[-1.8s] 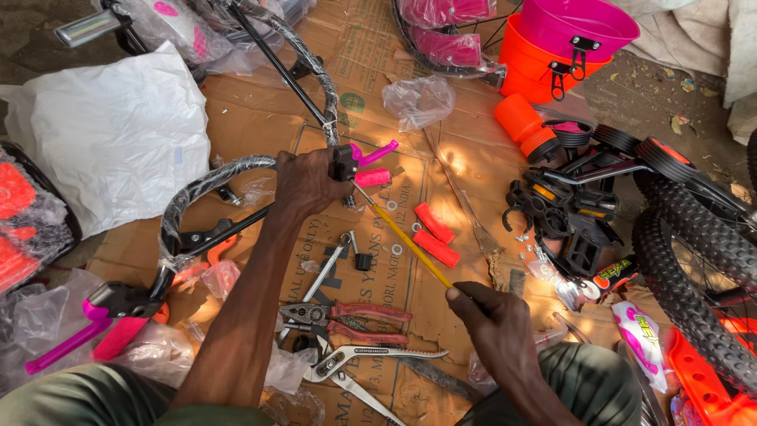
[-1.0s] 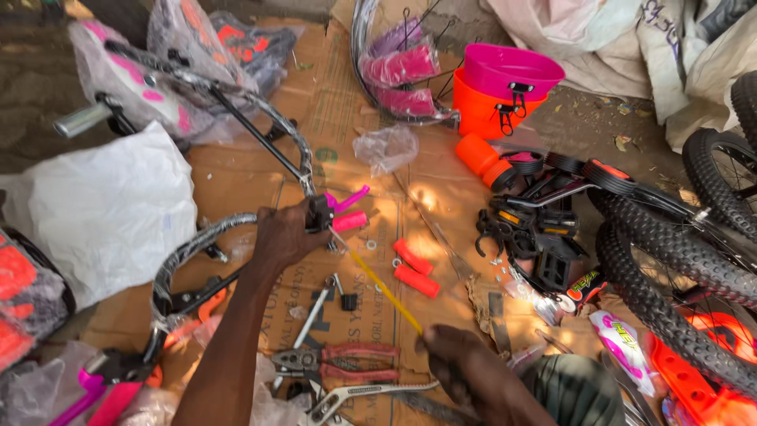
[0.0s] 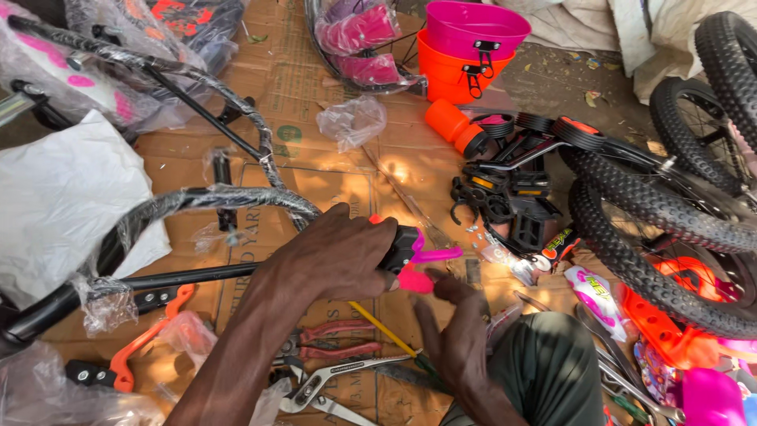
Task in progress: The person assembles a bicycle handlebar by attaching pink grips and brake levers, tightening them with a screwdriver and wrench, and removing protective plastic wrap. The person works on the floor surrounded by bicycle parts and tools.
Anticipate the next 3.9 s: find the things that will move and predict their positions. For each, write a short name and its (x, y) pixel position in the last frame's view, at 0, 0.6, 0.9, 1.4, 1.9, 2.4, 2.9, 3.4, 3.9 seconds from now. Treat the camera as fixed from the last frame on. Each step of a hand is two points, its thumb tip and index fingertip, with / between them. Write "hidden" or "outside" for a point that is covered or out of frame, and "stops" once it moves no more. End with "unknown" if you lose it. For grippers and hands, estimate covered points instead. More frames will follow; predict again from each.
black handlebar with pink grips and levers: (148, 237) (381, 179) (442, 157) (149, 220) outside outside outside stops
white woven sack: (65, 207) (65, 207) (65, 207) (97, 220) (205, 230) (166, 227) (126, 280) outside outside
left hand: (385, 284)/(370, 262) (417, 324)/(446, 265) (251, 271)/(245, 234) (180, 247)/(180, 228) (291, 280)/(287, 265) (262, 258)/(256, 231) (146, 254)/(152, 229) outside (34, 256)/(27, 261)
right hand: (407, 308)/(441, 269) (420, 334)/(428, 319) (464, 320)/(469, 301) (366, 326)/(377, 285) (98, 318)/(143, 305) (62, 405)/(72, 358) (161, 323)/(184, 215) outside/(49, 366) (266, 282)/(264, 261)

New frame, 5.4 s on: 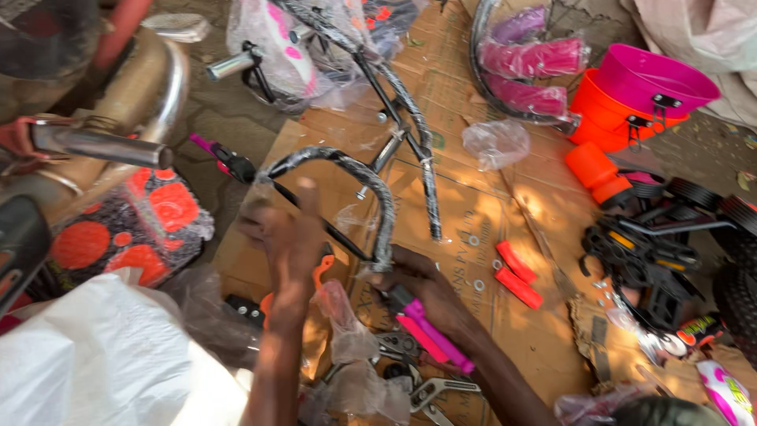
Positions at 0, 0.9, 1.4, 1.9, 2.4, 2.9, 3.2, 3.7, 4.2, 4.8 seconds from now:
black handlebar with pink grips and levers: (343, 189) (567, 264) (610, 311) (597, 304) (591, 306) (540, 303) (520, 296) (515, 289) (490, 297) (488, 296)
left hand: (302, 173)/(256, 180) (441, 157)/(422, 161) (474, 201)/(470, 212) (479, 195)/(464, 201) (461, 146)/(462, 153) (396, 139)/(408, 155) (389, 134)/(402, 150) (387, 139)/(403, 147) (384, 137)/(401, 150) (380, 137)/(398, 152)
right hand: (375, 281)/(372, 275) (544, 238)/(541, 247) (493, 205)/(461, 189) (474, 260)/(469, 258) (457, 259)/(457, 254) (430, 253)/(424, 245) (428, 243)/(428, 238) (433, 240)/(425, 245) (427, 249)/(428, 242) (422, 251)/(425, 241)

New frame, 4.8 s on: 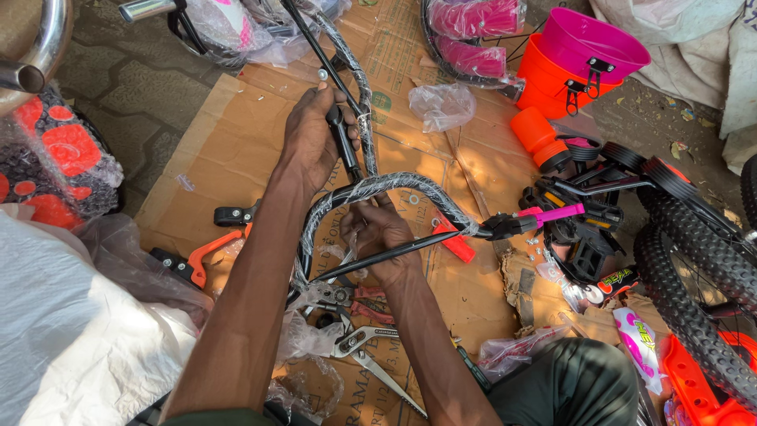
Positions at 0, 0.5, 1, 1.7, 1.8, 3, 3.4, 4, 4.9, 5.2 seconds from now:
black handlebar with pink grips and levers: (371, 201) (370, 201) (370, 199) (370, 202) (372, 208) (365, 196) (354, 187) (342, 203) (343, 218) (342, 218)
long silver stem bolt: hidden hidden hidden hidden hidden (357, 211) (423, 231) (398, 235) stops
black ribbed plastic stem collar: (393, 273) (393, 273) (393, 273) (393, 273) (393, 273) (393, 273) (393, 273) (383, 271) (362, 117) (362, 122)
left hand: (321, 82)/(340, 99) (320, 81)/(338, 97) (319, 83)/(339, 97) (321, 85)/(341, 100) (324, 86)/(342, 100) (319, 78)/(338, 94) (314, 65)/(328, 91) (323, 74)/(346, 102) (340, 93)/(349, 121) (338, 98)/(350, 120)
right hand: (362, 203)/(366, 194) (375, 196)/(360, 201) (367, 197)/(359, 195) (369, 203)/(365, 199) (373, 210)/(369, 201) (374, 192)/(357, 199) (432, 239)/(431, 231) (386, 278)/(380, 264) (366, 134)/(362, 101) (368, 144)/(357, 110)

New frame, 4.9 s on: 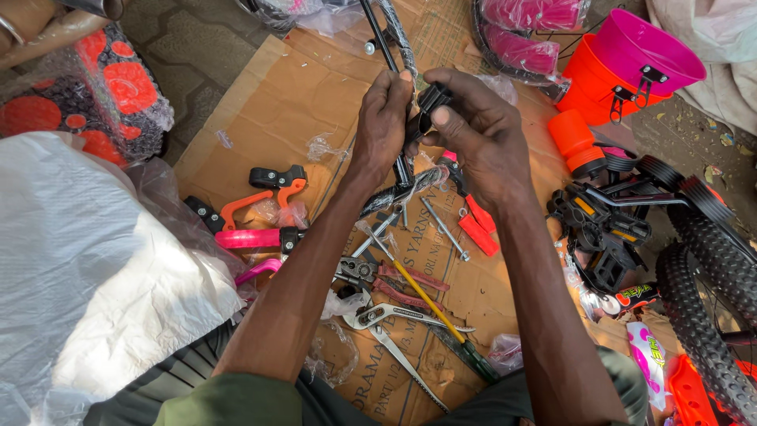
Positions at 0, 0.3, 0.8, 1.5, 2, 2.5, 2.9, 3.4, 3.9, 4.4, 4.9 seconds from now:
black handlebar with pink grips and levers: (384, 201) (383, 202) (403, 204) (411, 187) (409, 180) (398, 181) (401, 182) (397, 179) (397, 176) (393, 174) (391, 174)
silver ring wrench: (371, 238) (371, 238) (371, 238) (371, 238) (371, 238) (371, 238) (371, 238) (430, 222) (442, 102) (536, 27) (449, 109)
black ribbed plastic stem collar: (433, 99) (431, 105) (429, 95) (417, 91) (411, 93) (405, 84) (412, 85) (407, 84) (403, 81) (397, 83) (394, 98)
left hand: (404, 72)/(406, 102) (401, 77)/(407, 102) (436, 130)/(418, 81) (427, 113)/(410, 92) (419, 109)/(406, 74) (421, 106)/(402, 72) (426, 106)/(400, 66) (418, 111)/(392, 66) (416, 112)/(396, 69) (411, 112)/(388, 68) (411, 116)/(389, 72)
right hand: (434, 118)/(434, 83) (432, 129)/(427, 92) (430, 111)/(445, 91) (430, 98)/(437, 92) (422, 92)/(433, 93) (430, 136)/(445, 110) (394, 252)/(380, 231) (475, 249)/(461, 231) (493, 134)/(494, 141) (561, 108)/(532, 114) (486, 147)/(485, 152)

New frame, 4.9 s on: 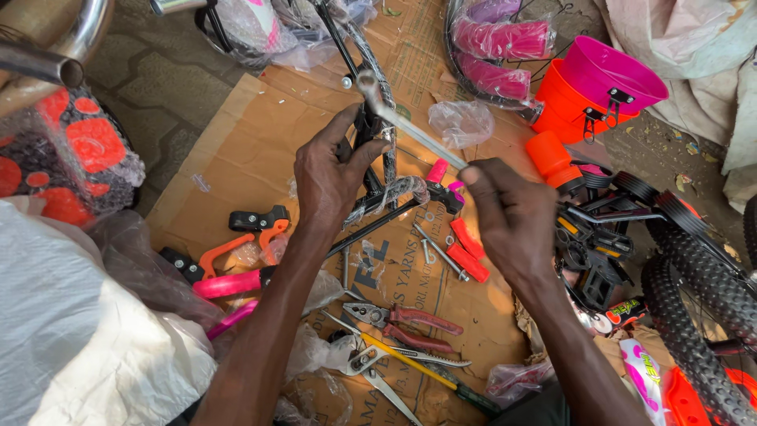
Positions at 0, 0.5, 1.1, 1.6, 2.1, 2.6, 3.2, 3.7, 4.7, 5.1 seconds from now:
black handlebar with pink grips and levers: (373, 206) (372, 203) (363, 213) (364, 216) (366, 219) (362, 219) (364, 188) (368, 199) (431, 159) (412, 160)
silver ring wrench: (426, 141) (475, 141) (369, 149) (375, 154) (362, 133) (363, 156) (418, 225) (421, 345) stops
long silver stem bolt: (440, 252) (440, 252) (440, 252) (440, 252) hidden hidden hidden (436, 247) (421, 197) (377, 175)
black ribbed plastic stem collar: (370, 128) (362, 127) (367, 139) (356, 143) (369, 150) (365, 148) (344, 137) hidden hidden hidden
left hand: (388, 147)/(363, 103) (381, 153)/(355, 111) (377, 155)/(366, 122) (373, 163)/(361, 132) (380, 174)/(365, 150) (382, 173)/(366, 148) (355, 151)/(353, 142) (362, 120)/(344, 144) (385, 139)/(400, 170) (374, 151)/(386, 168)
right hand: (467, 176)/(467, 179) (495, 172)/(480, 181) (417, 188)/(421, 183) (419, 193)/(426, 193) (419, 183)/(423, 170) (404, 192)/(413, 187) (451, 239)/(450, 261) (444, 259)/(448, 255) (465, 158)/(461, 139) (429, 192)/(424, 169)

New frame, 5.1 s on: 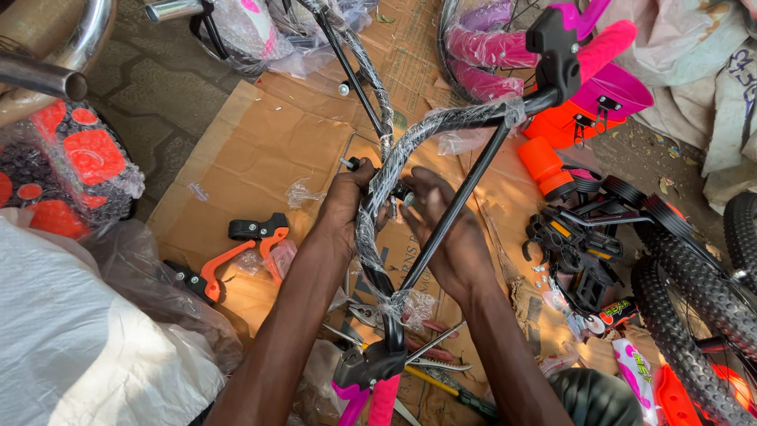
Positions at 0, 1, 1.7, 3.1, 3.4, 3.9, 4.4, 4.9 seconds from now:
black handlebar with pink grips and levers: (408, 166) (425, 233) (416, 229) (361, 177) (350, 186) (341, 186) stops
long silver stem bolt: (378, 181) (393, 167) (375, 168) (304, 143) (307, 151) (300, 157) stops
black ribbed plastic stem collar: hidden (403, 188) (386, 188) (321, 154) (319, 163) (308, 163) stops
left hand: (370, 156)/(382, 173) (366, 152)/(383, 176) (332, 124)/(324, 104) (242, 92)/(257, 96) (240, 106)/(265, 93) (242, 108)/(254, 99) (241, 114)/(265, 108) (244, 110)/(266, 114)
right hand: (427, 198)/(421, 174) (411, 226)/(416, 197) (399, 232)/(400, 198) (353, 188)/(356, 174) (348, 194)/(352, 183) (343, 204)/(356, 192) (349, 192)/(339, 223) (344, 201)/(341, 224)

